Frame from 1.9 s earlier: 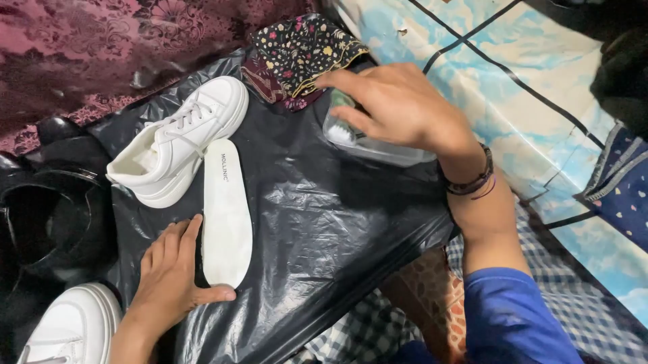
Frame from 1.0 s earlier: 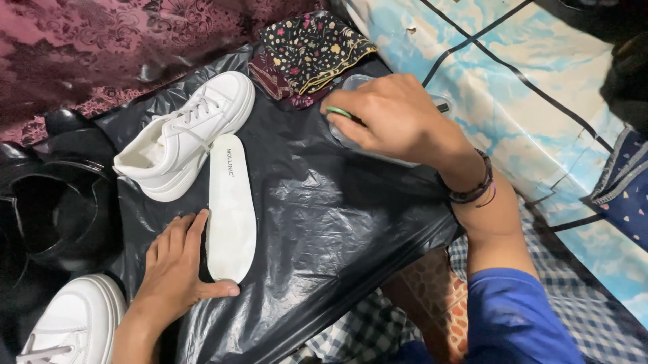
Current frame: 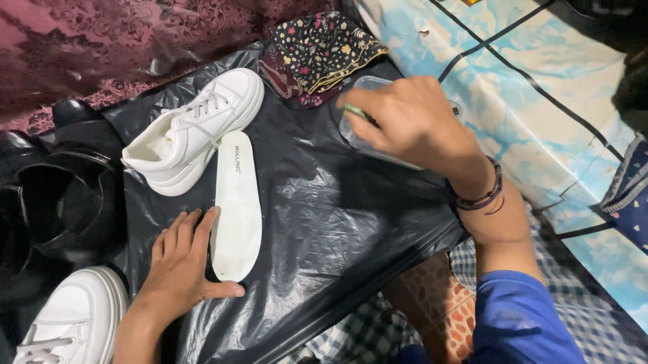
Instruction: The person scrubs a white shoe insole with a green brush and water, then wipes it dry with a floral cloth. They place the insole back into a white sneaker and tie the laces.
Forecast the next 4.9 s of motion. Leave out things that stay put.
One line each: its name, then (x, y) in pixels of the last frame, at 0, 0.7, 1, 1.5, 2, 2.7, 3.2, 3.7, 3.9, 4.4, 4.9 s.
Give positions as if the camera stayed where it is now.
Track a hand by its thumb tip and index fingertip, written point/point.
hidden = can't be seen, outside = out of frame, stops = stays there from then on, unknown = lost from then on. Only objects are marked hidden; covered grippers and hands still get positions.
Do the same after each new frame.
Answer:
white and mint shoe insole: (237, 206) (237, 206) (237, 206) (213, 206) (235, 226) stops
green scrub brush: (355, 111) (354, 118) (360, 84) (261, 142) (262, 169) (264, 241) (254, 206) (261, 228) (256, 218) (257, 194) (259, 199)
left hand: (244, 300)/(211, 213) (247, 298)/(211, 211) (244, 299)/(213, 212) (200, 282)/(201, 250) (206, 277)/(208, 255) (235, 282)/(206, 220) (237, 283)/(196, 212) stops
right hand: (356, 114)/(350, 103) (350, 122)/(347, 113) (369, 78)/(361, 70) (298, 148)/(303, 129) (284, 184)/(278, 157) (287, 241)/(265, 232) (267, 214)/(251, 208) (282, 240)/(263, 229) (281, 235)/(252, 222) (275, 203)/(269, 205) (275, 205)/(265, 203)

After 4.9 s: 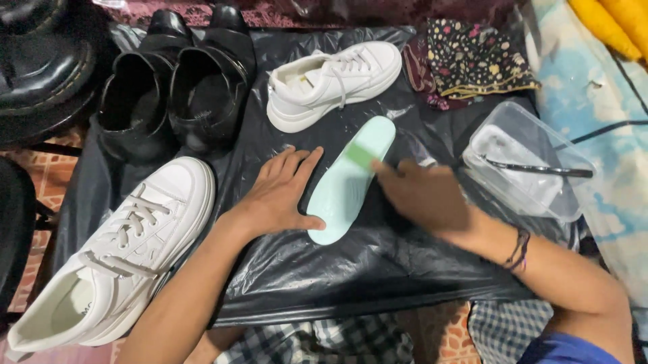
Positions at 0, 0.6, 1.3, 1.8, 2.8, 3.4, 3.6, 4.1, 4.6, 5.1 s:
green scrub brush: (376, 166) (402, 141) (375, 183) (378, 176) (400, 162) (374, 221) (404, 159) (375, 222) (408, 159) (385, 205)
left hand: (323, 227)/(316, 150) (326, 228)/(319, 153) (322, 228)/(327, 184) (321, 228)/(320, 186) (322, 226)/(329, 181) (321, 227)/(329, 182) (323, 224)/(334, 183) (323, 227)/(335, 190) stops
right hand: (388, 178)/(379, 171) (415, 153)/(405, 141) (401, 199)/(377, 184) (392, 193)/(380, 173) (405, 169)/(401, 144) (380, 226)/(369, 207) (408, 168)/(411, 145) (384, 229)/(372, 205) (416, 172)/(416, 146) (392, 215)/(388, 195)

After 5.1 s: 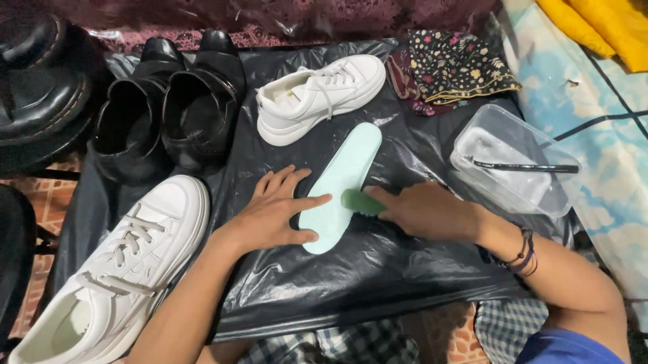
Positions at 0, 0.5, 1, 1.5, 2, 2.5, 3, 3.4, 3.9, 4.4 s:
green scrub brush: (377, 208) (388, 142) (370, 150) (372, 152) (358, 195) (378, 140) (358, 189) (385, 149) (389, 148) (364, 178)
left hand: (316, 238)/(327, 198) (318, 237)/(327, 198) (316, 238)/(326, 199) (317, 239)/(325, 200) (316, 243)/(322, 198) (317, 247)/(314, 199) (312, 255)/(315, 202) stops
right hand: (384, 218)/(379, 199) (391, 150)/(391, 129) (364, 157)/(381, 148) (374, 158)/(375, 150) (375, 214)/(357, 187) (398, 145)/(379, 130) (383, 204)/(356, 186) (401, 159)/(386, 146) (404, 162)/(393, 148) (383, 197)/(366, 176)

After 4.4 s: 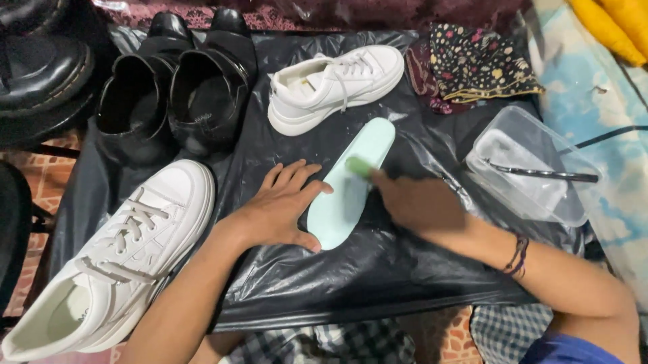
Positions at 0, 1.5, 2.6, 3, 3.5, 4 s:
green scrub brush: (375, 175) (355, 200) (362, 234) (369, 203) (359, 240) (362, 195)
right hand: (394, 196)/(376, 174) (372, 214)/(353, 200) (388, 243)/(356, 235) (389, 214)/(370, 203) (382, 246)/(349, 239) (378, 208)/(363, 197)

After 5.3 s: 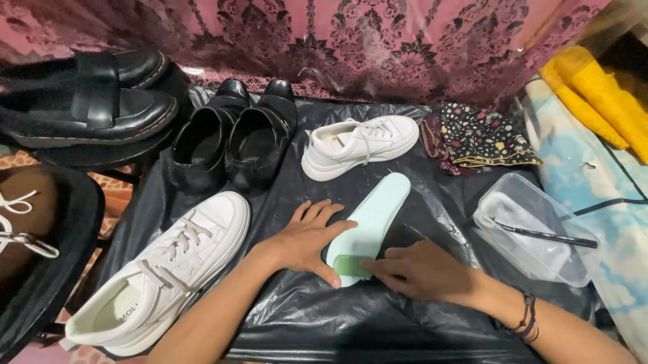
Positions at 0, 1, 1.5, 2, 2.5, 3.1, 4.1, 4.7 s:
green scrub brush: (368, 267) (374, 245) (371, 250) (366, 269) (366, 259) (369, 254) (371, 249) (376, 243)
right hand: (383, 275)/(364, 266) (384, 254)/(372, 246) (383, 260)/(371, 252) (377, 274)/(361, 269) (377, 266)/(363, 259) (381, 259)/(361, 250) (381, 254)/(367, 247) (388, 253)/(374, 241)

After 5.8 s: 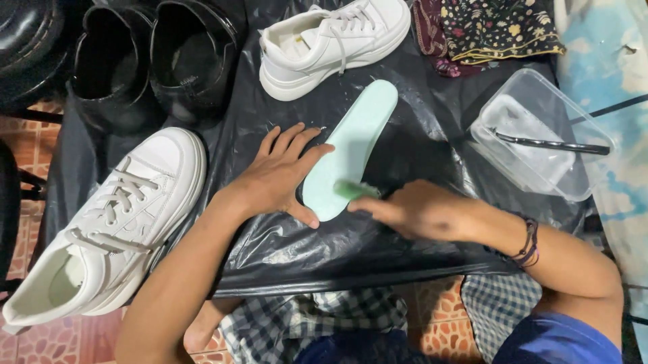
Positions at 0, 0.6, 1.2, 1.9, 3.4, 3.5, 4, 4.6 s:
white and mint shoe insole: (350, 150) (351, 150) (350, 153) (352, 150) (374, 120) (388, 121) (372, 114) (378, 110)
green scrub brush: (366, 195) (370, 186) (372, 189) (388, 162) (398, 131) (379, 153) (399, 115) (387, 143)
left hand: (316, 231)/(328, 149) (320, 231)/(329, 149) (320, 236)/(327, 151) (327, 234)/(331, 152) (329, 154)/(335, 142) (332, 154)/(336, 147) (330, 155)/(336, 135) (326, 152)/(344, 129)
right hand: (382, 217)/(359, 203) (405, 220)/(359, 178) (410, 195)/(364, 178) (406, 203)/(381, 156) (408, 148)/(397, 114) (397, 164)/(386, 139) (408, 136)/(389, 104) (402, 157)/(380, 128)

